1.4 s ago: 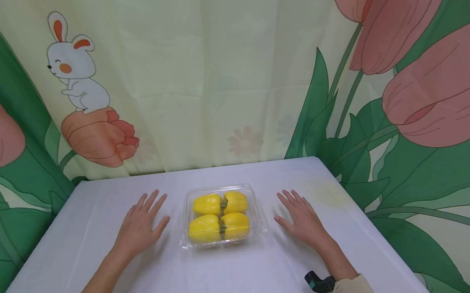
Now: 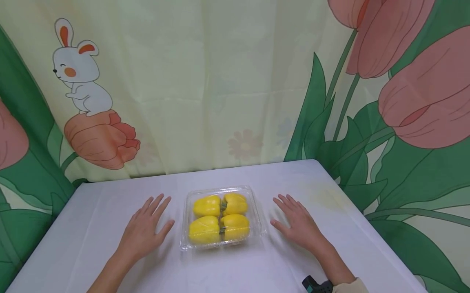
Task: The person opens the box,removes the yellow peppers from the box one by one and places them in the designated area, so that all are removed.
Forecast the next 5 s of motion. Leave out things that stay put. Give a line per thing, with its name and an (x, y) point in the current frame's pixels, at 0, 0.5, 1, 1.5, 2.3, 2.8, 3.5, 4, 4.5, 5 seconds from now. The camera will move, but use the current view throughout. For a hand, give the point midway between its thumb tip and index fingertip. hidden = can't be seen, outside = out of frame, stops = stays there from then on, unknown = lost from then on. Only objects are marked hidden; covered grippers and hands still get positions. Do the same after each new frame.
right hand: (275, 212) (275, 213) (273, 214) (272, 215) (269, 216) (266, 217) (265, 219) unknown

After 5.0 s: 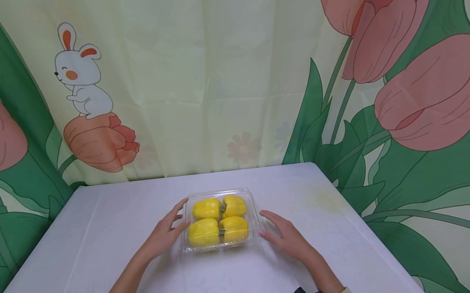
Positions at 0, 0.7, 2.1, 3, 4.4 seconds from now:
right hand: (261, 222) (260, 223) (262, 230) stops

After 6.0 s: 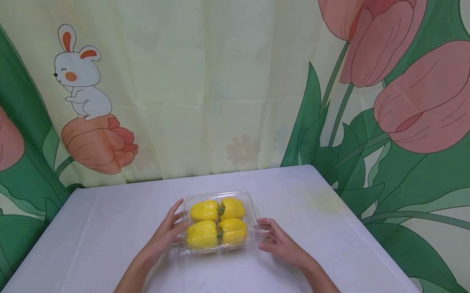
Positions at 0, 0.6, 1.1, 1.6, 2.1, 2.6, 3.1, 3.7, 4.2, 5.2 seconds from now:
left hand: (188, 210) (185, 214) (183, 218) (183, 223) (181, 229) (182, 234) (183, 237) (184, 238) (184, 237) (185, 242)
right hand: (259, 231) (259, 226) (260, 220) (257, 216) (255, 214) (253, 213) (251, 214) (249, 216) stops

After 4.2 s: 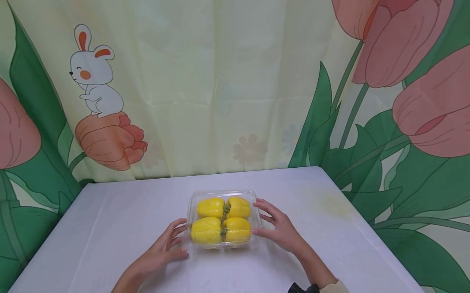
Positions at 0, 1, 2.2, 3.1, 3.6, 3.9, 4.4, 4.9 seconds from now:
right hand: (255, 217) (254, 219) (257, 217) (261, 213) (264, 210) (266, 208) (269, 203) (264, 206)

